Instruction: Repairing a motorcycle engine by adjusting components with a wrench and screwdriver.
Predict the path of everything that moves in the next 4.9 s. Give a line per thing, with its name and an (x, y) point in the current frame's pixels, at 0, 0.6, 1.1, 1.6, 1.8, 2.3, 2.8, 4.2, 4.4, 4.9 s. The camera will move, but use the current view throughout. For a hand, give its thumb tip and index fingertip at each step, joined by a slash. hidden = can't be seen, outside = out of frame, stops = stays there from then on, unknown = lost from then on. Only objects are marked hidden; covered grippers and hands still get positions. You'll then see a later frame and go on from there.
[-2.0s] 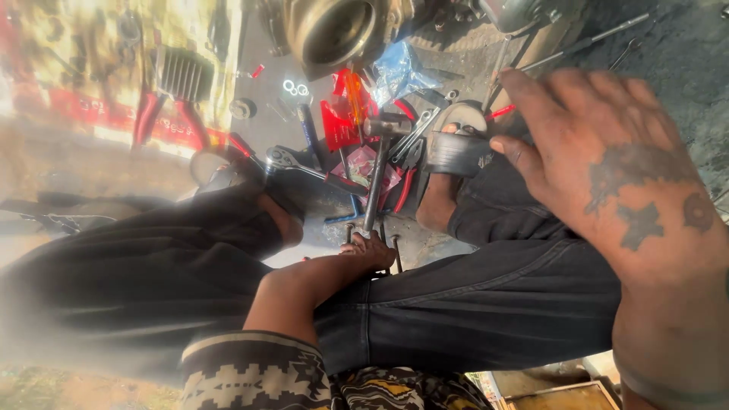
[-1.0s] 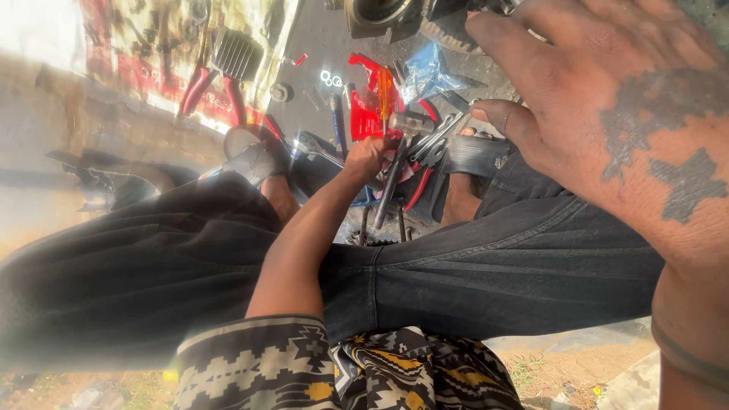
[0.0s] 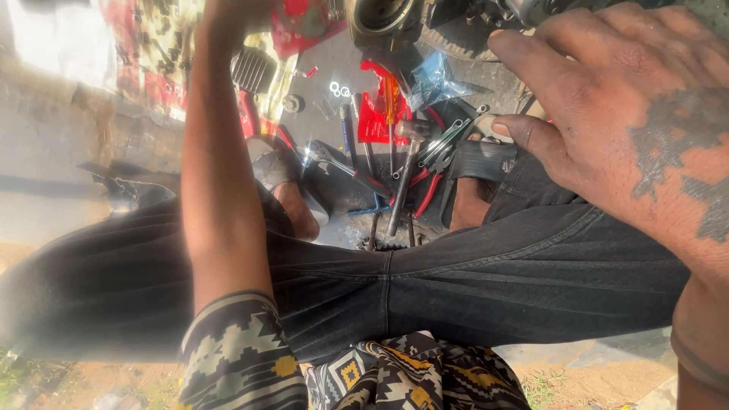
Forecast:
small dark metal adjusting key: hidden hidden hidden hidden (445, 147) (409, 134) (427, 188) (463, 138) (455, 109) (375, 94)
left hand: (280, 10)/(273, 16) (423, 168)/(420, 164) (420, 165)/(415, 164) (430, 165)/(433, 156) (449, 145)/(443, 138) (383, 107)/(410, 119) (360, 152)/(370, 142) (448, 126)/(450, 123) (450, 128)/(449, 127) (456, 136)/(451, 138)
right hand: (506, 132)/(508, 44) (504, 123)/(490, 33) (498, 123)/(497, 29) (488, 106)/(486, 27) (476, 77)/outside (429, 203)/(407, 124) (446, 220)/(442, 191) (453, 177)/(485, 153) (445, 153)/(471, 128) (391, 134)/(404, 100)

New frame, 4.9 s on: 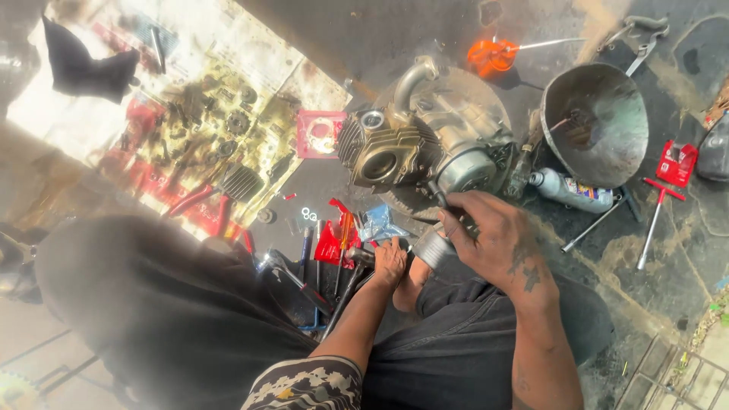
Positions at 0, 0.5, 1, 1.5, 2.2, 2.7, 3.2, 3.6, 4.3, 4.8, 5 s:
long silver ring wrench: hidden (408, 249) (325, 200) (319, 207) (387, 201) (370, 169) (331, 162) (382, 164) (409, 179) (429, 197) (433, 202)
small dark metal adjusting key: (439, 195) (451, 206) (426, 210) (425, 193) (415, 181) hidden hidden hidden hidden hidden hidden
left hand: (404, 258)/(398, 259) (417, 252)/(415, 234) (342, 210)/(353, 187) (351, 197)/(362, 175) (371, 177)/(383, 164) (341, 155)/(357, 141) (287, 205)/(299, 170) (341, 209)/(340, 168) (363, 158)/(360, 155) (368, 176)/(368, 169) (375, 178)/(373, 169)
right hand: (444, 216)/(452, 202) (454, 218)/(454, 206) (429, 219)/(420, 205) (429, 203)/(422, 184) (420, 203)/(425, 181) (382, 216)/(382, 212) (377, 206)/(376, 199) (432, 223)/(430, 210) (439, 210)/(436, 207) (450, 206)/(448, 214) (455, 212)/(453, 222)

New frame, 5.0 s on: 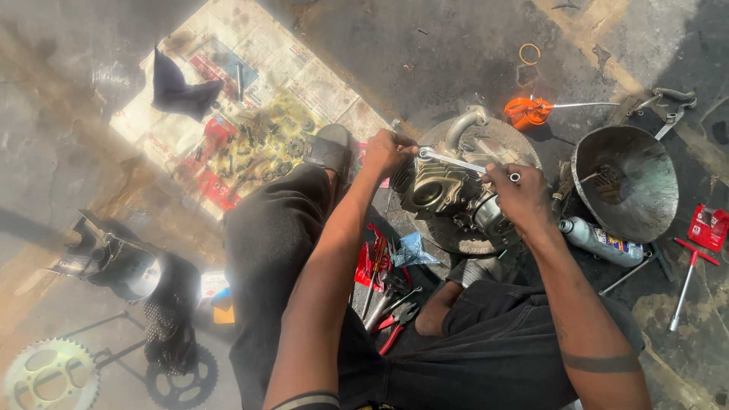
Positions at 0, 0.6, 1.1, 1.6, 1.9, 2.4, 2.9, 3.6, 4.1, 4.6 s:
long silver ring wrench: (467, 166) (447, 179) (434, 181) (434, 179) (432, 182) (432, 182) (446, 193) (464, 209) (493, 181) (465, 174)
left hand: (414, 150)/(413, 143) (413, 150)/(410, 146) (413, 150)/(408, 145) (412, 152)/(407, 148) (409, 145)/(410, 139) (418, 143)/(417, 126) (503, 111)/(491, 116) (506, 116)/(498, 112) (492, 139)/(488, 147) (356, 174)/(352, 174)
right hand: (488, 168)/(484, 181) (458, 193)/(465, 202) (426, 207)/(445, 225) (431, 209)/(459, 222) (407, 267)/(412, 260) (418, 230)/(421, 207) (452, 218)/(462, 215) (458, 209)/(465, 215) (459, 199)/(472, 198) (484, 163)/(496, 149)

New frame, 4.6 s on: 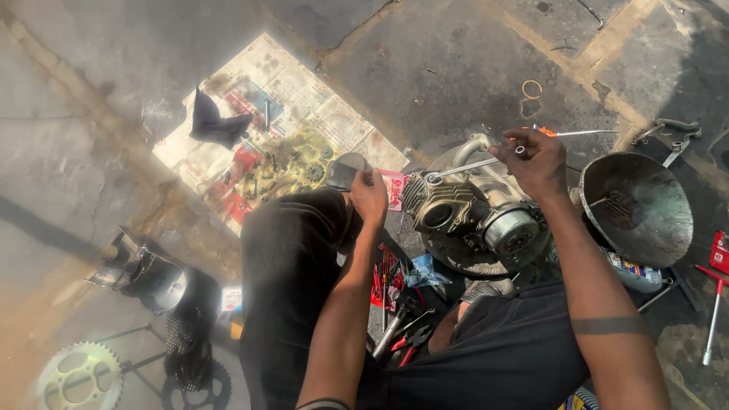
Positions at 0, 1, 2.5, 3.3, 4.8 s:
long silver ring wrench: (475, 165) (461, 126) (490, 115) (480, 121) (484, 116)
left hand: (376, 169)/(373, 172) (385, 257)/(388, 255) (470, 41)/(462, 31) (425, 139)/(425, 138) (432, 131)/(435, 134)
right hand: (491, 151)/(502, 140) (495, 107)/(492, 110) (509, 98)/(509, 95) (509, 110)/(506, 106) (508, 103)/(505, 102)

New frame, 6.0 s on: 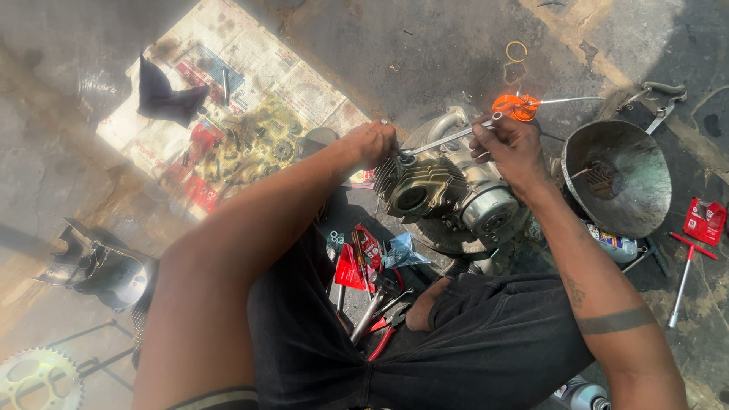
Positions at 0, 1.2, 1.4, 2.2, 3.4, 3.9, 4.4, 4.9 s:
left hand: (394, 150)/(393, 154) (395, 145)/(386, 150) (396, 146)/(388, 150) (397, 151)/(390, 148) (395, 146)/(394, 141) (401, 132)/(394, 140) (396, 146)/(390, 149) (392, 139)/(383, 145)

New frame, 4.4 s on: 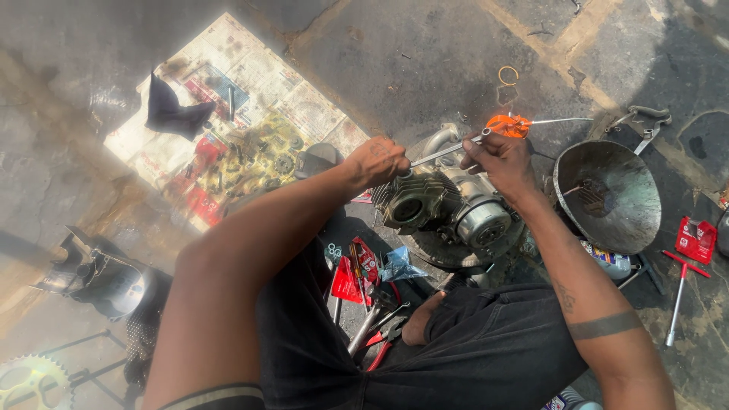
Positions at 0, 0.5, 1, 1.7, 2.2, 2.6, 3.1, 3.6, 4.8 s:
left hand: (396, 162)/(390, 165) (392, 156)/(384, 162) (399, 169)/(378, 161) (397, 169)/(377, 160) (400, 166)/(381, 157) (405, 161)/(384, 157) (401, 165)/(390, 165) (415, 172)/(404, 178) (437, 179)/(401, 170)

